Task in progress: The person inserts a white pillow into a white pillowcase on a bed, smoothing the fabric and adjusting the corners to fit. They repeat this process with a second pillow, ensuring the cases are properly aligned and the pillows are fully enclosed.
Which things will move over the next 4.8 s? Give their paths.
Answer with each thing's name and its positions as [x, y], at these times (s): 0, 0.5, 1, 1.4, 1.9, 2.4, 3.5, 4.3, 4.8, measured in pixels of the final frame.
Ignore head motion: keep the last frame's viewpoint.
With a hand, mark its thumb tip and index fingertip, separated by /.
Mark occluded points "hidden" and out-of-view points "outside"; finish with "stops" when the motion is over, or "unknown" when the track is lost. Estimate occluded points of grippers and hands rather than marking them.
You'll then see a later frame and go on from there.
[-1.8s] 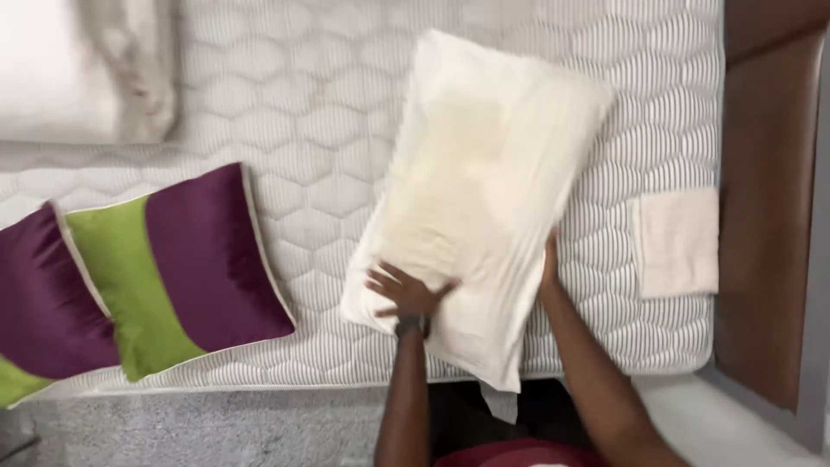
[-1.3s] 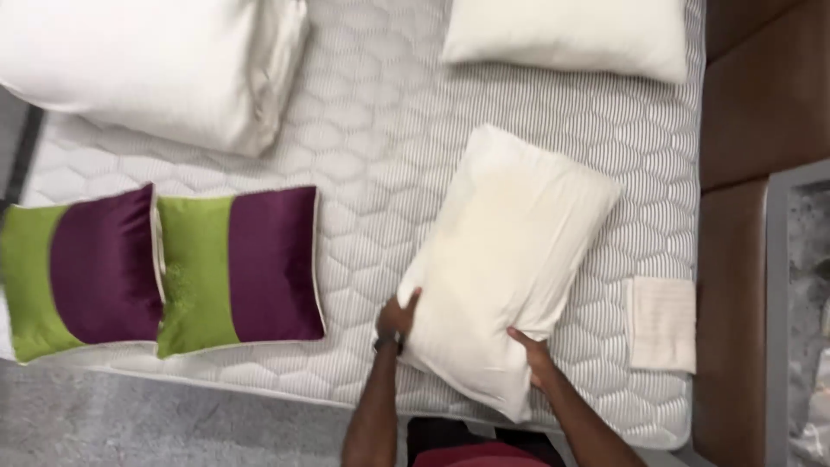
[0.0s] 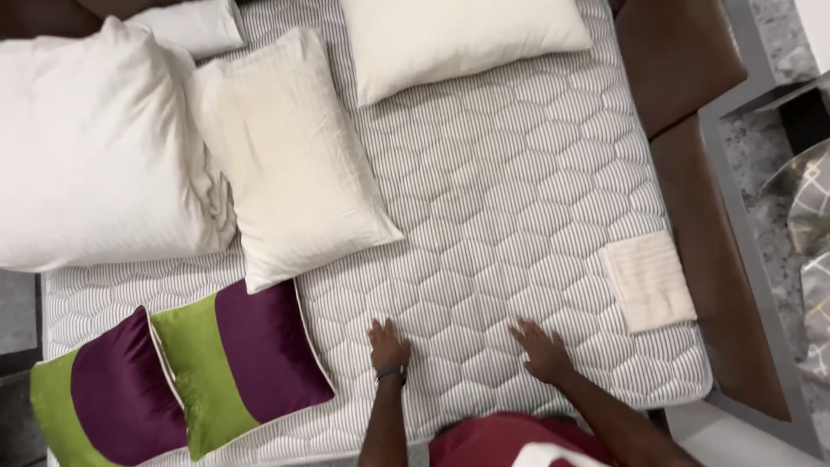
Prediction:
bare white pillow: [460, 32] [460, 32] [415, 36] [415, 60] [525, 257] [585, 426] [552, 397] stops
cream pillowcase: [647, 282] [647, 282] [647, 282] [647, 282] [647, 282] [638, 303] [487, 313] [464, 356] [467, 351]
left hand: [408, 341]/[383, 317] [410, 296]/[386, 304] [360, 126]/[323, 114] [402, 167]/[399, 178] [601, 416]/[581, 424] [561, 437]/[540, 380] [456, 382]/[437, 371] [502, 354]/[501, 353] [498, 357]/[499, 380]
right hand: [528, 363]/[510, 326] [490, 288]/[484, 235] [504, 303]/[498, 252] [499, 300]/[494, 250] [570, 297]/[572, 289] [634, 335]/[632, 319] [538, 327]/[532, 300] [525, 402]/[514, 382] [519, 373]/[525, 349]

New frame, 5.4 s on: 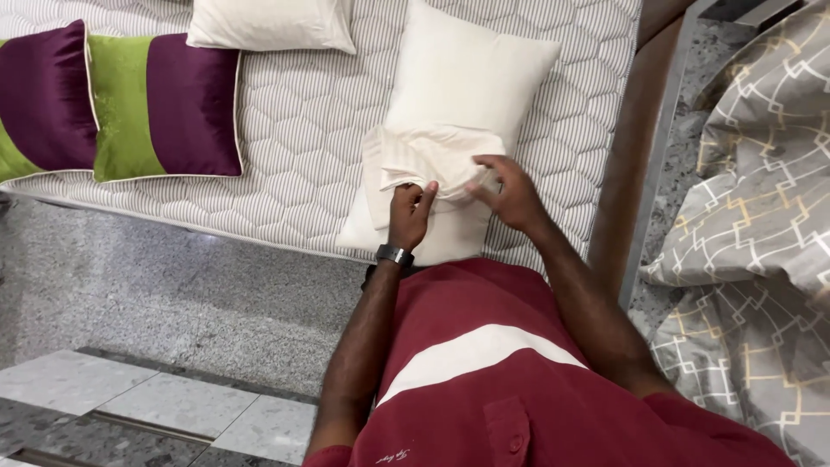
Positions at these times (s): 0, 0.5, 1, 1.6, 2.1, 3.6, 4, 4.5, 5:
bare white pillow: [454, 119] [454, 119] [454, 119] [454, 119] [454, 119] [454, 169] [497, 175] [482, 163] [590, 146]
cream pillowcase: [428, 166] [429, 170] [450, 146] [498, 144] [455, 75] [469, 80] [469, 80] [485, 82] [431, 62]
left hand: [435, 184]/[424, 205] [446, 199]/[434, 216] [380, 182]/[385, 200] [213, 203]/[230, 190] [271, 132]/[288, 130] [415, 219]/[385, 214] [463, 220]/[449, 221] [434, 170]/[431, 158] [366, 140]/[371, 141]
right hand: [472, 182]/[485, 154] [462, 208]/[465, 208] [537, 128]/[533, 135] [800, 97]/[786, 107] outside [483, 192]/[496, 192] [557, 156]/[563, 173] [524, 205]/[539, 219] [655, 159]/[654, 162]

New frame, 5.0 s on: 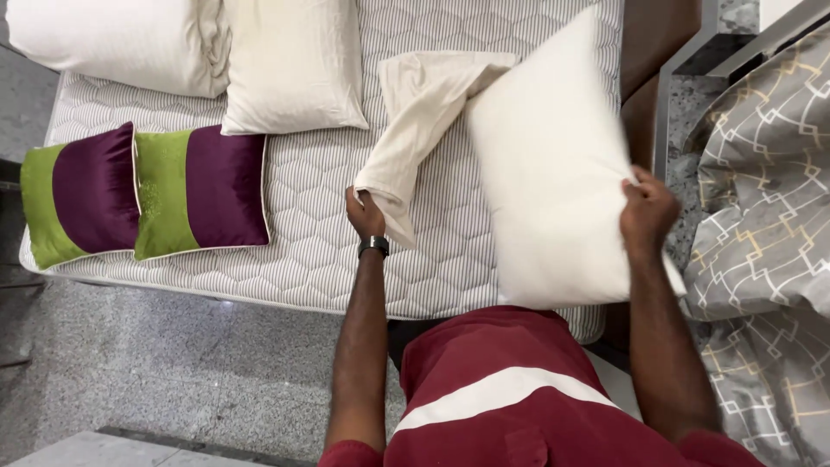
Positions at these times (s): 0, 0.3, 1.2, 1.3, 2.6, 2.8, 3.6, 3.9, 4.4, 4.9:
bare white pillow: [560, 175] [650, 140] [526, 171] stops
cream pillowcase: [415, 117] [432, 114] [413, 92] [419, 97] [439, 191] [426, 195] [405, 195] [379, 191] [438, 71] [476, 87]
left hand: [360, 187]/[365, 188] [401, 186]/[400, 189] [454, 146]/[443, 135] [464, 173]/[456, 159] [374, 212]/[372, 211] [321, 199]/[322, 201] [241, 207]/[255, 207] [193, 206]/[211, 209] outside [391, 177]/[393, 179]
right hand: [624, 182]/[624, 186] [604, 189]/[598, 195] [463, 160]/[470, 136] [464, 171]/[466, 150] [503, 209]/[501, 200] [535, 174]/[543, 168] [532, 179]/[542, 147] [542, 192]/[541, 172] [591, 97]/[589, 85] [561, 155]/[577, 138]

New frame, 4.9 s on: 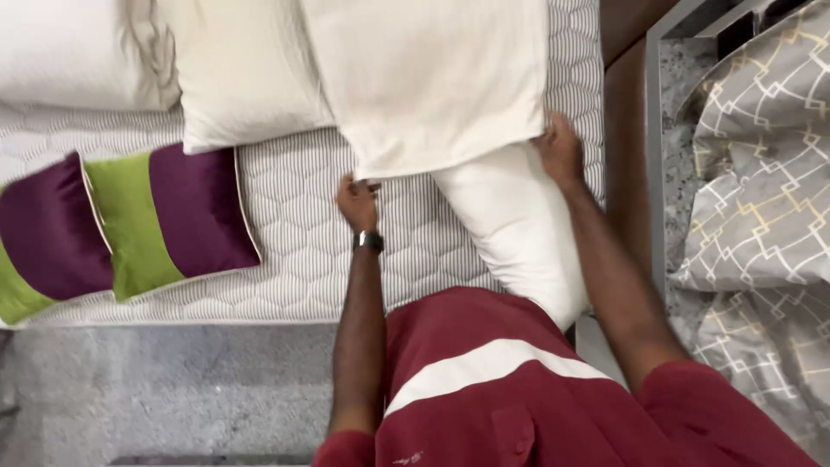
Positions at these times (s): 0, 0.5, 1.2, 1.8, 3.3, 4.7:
bare white pillow: [516, 214] [504, 215] [512, 222] [598, 168] [479, 190] [531, 222]
cream pillowcase: [434, 78] [445, 101] [441, 106] [416, 115] [428, 68] [447, 93]
left hand: [360, 185]/[362, 186] [383, 204]/[385, 210] [369, 191]/[371, 195] [370, 209]/[374, 216] [399, 199]/[406, 192] [370, 129]/[370, 125]
right hand: [532, 142]/[546, 121] [550, 193]/[570, 193] [571, 193]/[572, 211] [683, 153]/[668, 182] [409, 235]/[396, 183] [516, 268]/[515, 255]

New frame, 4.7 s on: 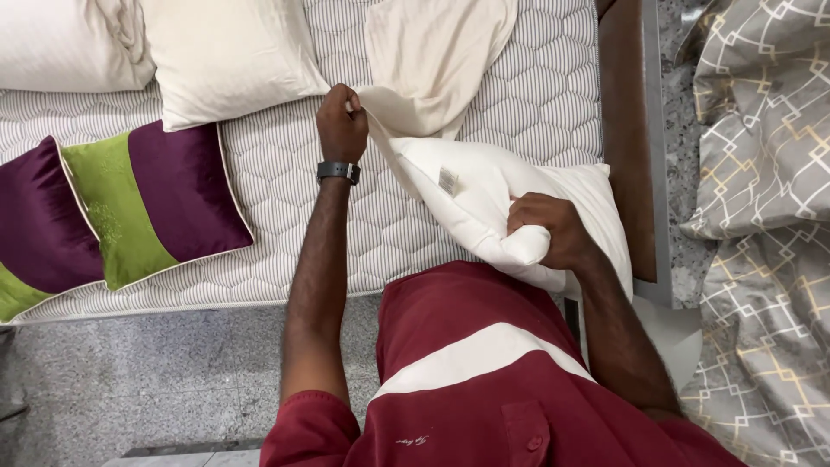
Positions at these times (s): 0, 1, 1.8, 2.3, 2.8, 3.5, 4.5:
bare white pillow: [519, 201] [521, 194] [530, 195] [549, 202] [548, 203] [493, 182] [468, 196]
cream pillowcase: [431, 62] [444, 54] [425, 62] [438, 16] [445, 43] [424, 72] [406, 83]
left hand: [352, 108]/[351, 104] [427, 51]/[397, 73] [388, 7]/[378, 7] [418, 1]/[407, 4] [508, 89]/[498, 86] [426, 152]/[421, 140] [353, 209]/[352, 204]
right hand: [512, 246]/[510, 233] [512, 226]/[520, 219] [552, 211]/[561, 212] [555, 219]/[567, 222] [535, 210]/[548, 212] [420, 164]/[429, 130] [553, 206]/[553, 211]

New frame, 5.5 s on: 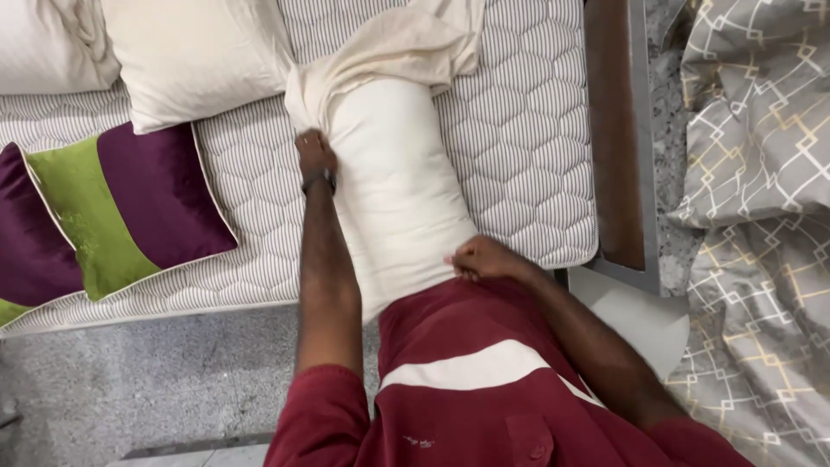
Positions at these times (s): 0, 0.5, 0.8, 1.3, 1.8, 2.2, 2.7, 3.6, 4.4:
bare white pillow: [399, 192] [417, 198] [408, 191] [414, 188] [411, 193] [453, 174] [427, 171] [414, 157] [409, 169]
cream pillowcase: [389, 54] [367, 60] [333, 52] [374, 46] [386, 39] [465, 29] [446, 48] [446, 48] [421, 49]
left hand: [323, 140]/[320, 136] [364, 153]/[364, 149] [374, 150]/[372, 145] [372, 143]/[374, 137] [356, 137]/[318, 113] [452, 118]/[459, 118] [420, 218]/[392, 193] [412, 135]/[360, 99] [375, 98]/[364, 93]
right hand: [448, 264]/[462, 279] [412, 144]/[413, 129] [420, 103]/[419, 103] [429, 142]/[432, 146] [421, 181]/[426, 180] [474, 162]/[479, 157] [498, 194]/[502, 198] [387, 237]/[404, 236] [392, 243]/[399, 233]

